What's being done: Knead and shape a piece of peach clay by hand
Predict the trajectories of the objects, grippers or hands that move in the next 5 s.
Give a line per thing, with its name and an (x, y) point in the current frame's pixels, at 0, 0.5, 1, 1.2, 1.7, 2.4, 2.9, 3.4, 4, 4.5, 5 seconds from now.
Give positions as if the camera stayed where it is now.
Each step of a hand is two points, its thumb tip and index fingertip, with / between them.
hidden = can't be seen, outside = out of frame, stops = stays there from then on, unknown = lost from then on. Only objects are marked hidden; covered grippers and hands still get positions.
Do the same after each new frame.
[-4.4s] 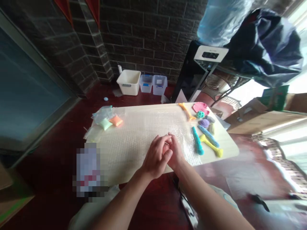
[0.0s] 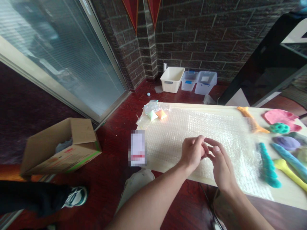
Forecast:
left hand: (202, 136)/(209, 152) (239, 169)/(237, 150) (201, 138)/(210, 148) (193, 133)/(200, 142) (202, 135)/(207, 154) (216, 146)/(217, 142) (204, 144)/(215, 153) (196, 132)/(204, 149) (231, 161)/(231, 158) (205, 140)/(212, 147) unknown
right hand: (215, 146)/(205, 141) (224, 143)/(205, 145) (207, 147)/(201, 148) (198, 159)/(193, 143) (219, 144)/(206, 145) (225, 140)/(215, 142) (208, 147)/(210, 160) (210, 153)/(204, 139) (222, 142)/(206, 150) (217, 138)/(218, 156) (198, 157)/(191, 143)

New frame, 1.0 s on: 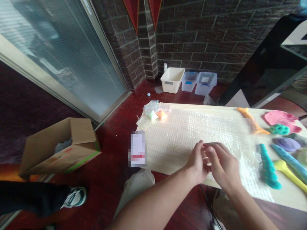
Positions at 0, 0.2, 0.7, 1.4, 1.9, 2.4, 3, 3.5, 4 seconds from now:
left hand: (202, 139)/(211, 149) (194, 134)/(200, 143) (203, 136)/(207, 155) (217, 147)/(217, 143) (204, 145)/(216, 154) (196, 132)/(205, 150) (231, 162)/(232, 159) (205, 141)/(213, 147) unknown
right hand: (208, 148)/(202, 149) (199, 160)/(193, 143) (219, 145)/(206, 146) (225, 141)/(216, 143) (209, 147)/(210, 161) (211, 153)/(205, 140) (222, 143)/(206, 151) (217, 139)/(218, 157) (198, 158)/(192, 144)

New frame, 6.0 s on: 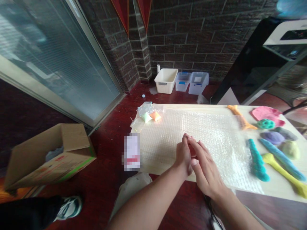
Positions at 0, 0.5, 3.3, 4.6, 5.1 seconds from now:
peach clay lump: hidden hidden (216, 156) (209, 141) (206, 147)
right hand: (192, 160)/(188, 140) (205, 147)/(198, 141) (215, 139)/(214, 152) (208, 149)/(210, 133) (211, 152)/(208, 139)

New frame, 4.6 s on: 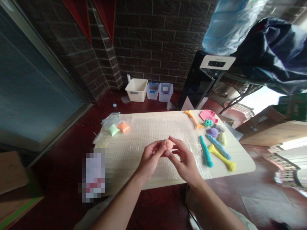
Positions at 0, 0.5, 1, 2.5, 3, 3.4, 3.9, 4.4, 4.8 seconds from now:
peach clay lump: (167, 145) (165, 151) (165, 152) (168, 156) (170, 153) (170, 153) (169, 152) (170, 154) (168, 156)
left hand: (167, 144)/(168, 150) (168, 155)/(169, 150) (166, 152)/(169, 152) (168, 157)/(168, 153) (168, 157)/(169, 151) (167, 157)/(169, 153) (165, 153)/(164, 146) (168, 155)/(167, 149) (169, 157)/(167, 150)
right hand: (167, 152)/(168, 138) (168, 155)/(166, 143) (166, 160)/(166, 145) (170, 158)/(168, 153) (172, 155)/(169, 142) (170, 156)/(167, 150) (172, 156)/(169, 148) (171, 156)/(167, 151) (172, 153)/(166, 150)

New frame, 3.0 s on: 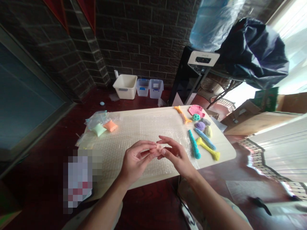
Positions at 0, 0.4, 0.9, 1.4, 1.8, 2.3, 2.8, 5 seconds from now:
left hand: (157, 153)/(158, 147) (156, 153)/(158, 149) (154, 150)/(154, 143) (157, 151)/(157, 145) (158, 153)/(156, 147) (156, 150)/(158, 145) (159, 155)/(158, 144) (146, 143)/(149, 133)
right hand: (161, 150)/(158, 138) (159, 152)/(156, 147) (160, 152)/(158, 144) (160, 152)/(156, 147) (160, 149)/(155, 146) (157, 155)/(154, 146) (161, 147)/(155, 144) (128, 171)/(130, 146)

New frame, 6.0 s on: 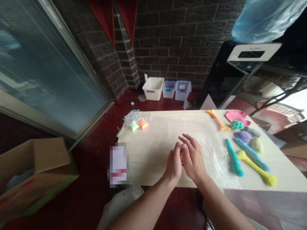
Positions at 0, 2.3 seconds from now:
left hand: (180, 142)/(191, 153) (192, 150)/(192, 157)
right hand: (185, 144)/(178, 137) (188, 151)/(185, 139)

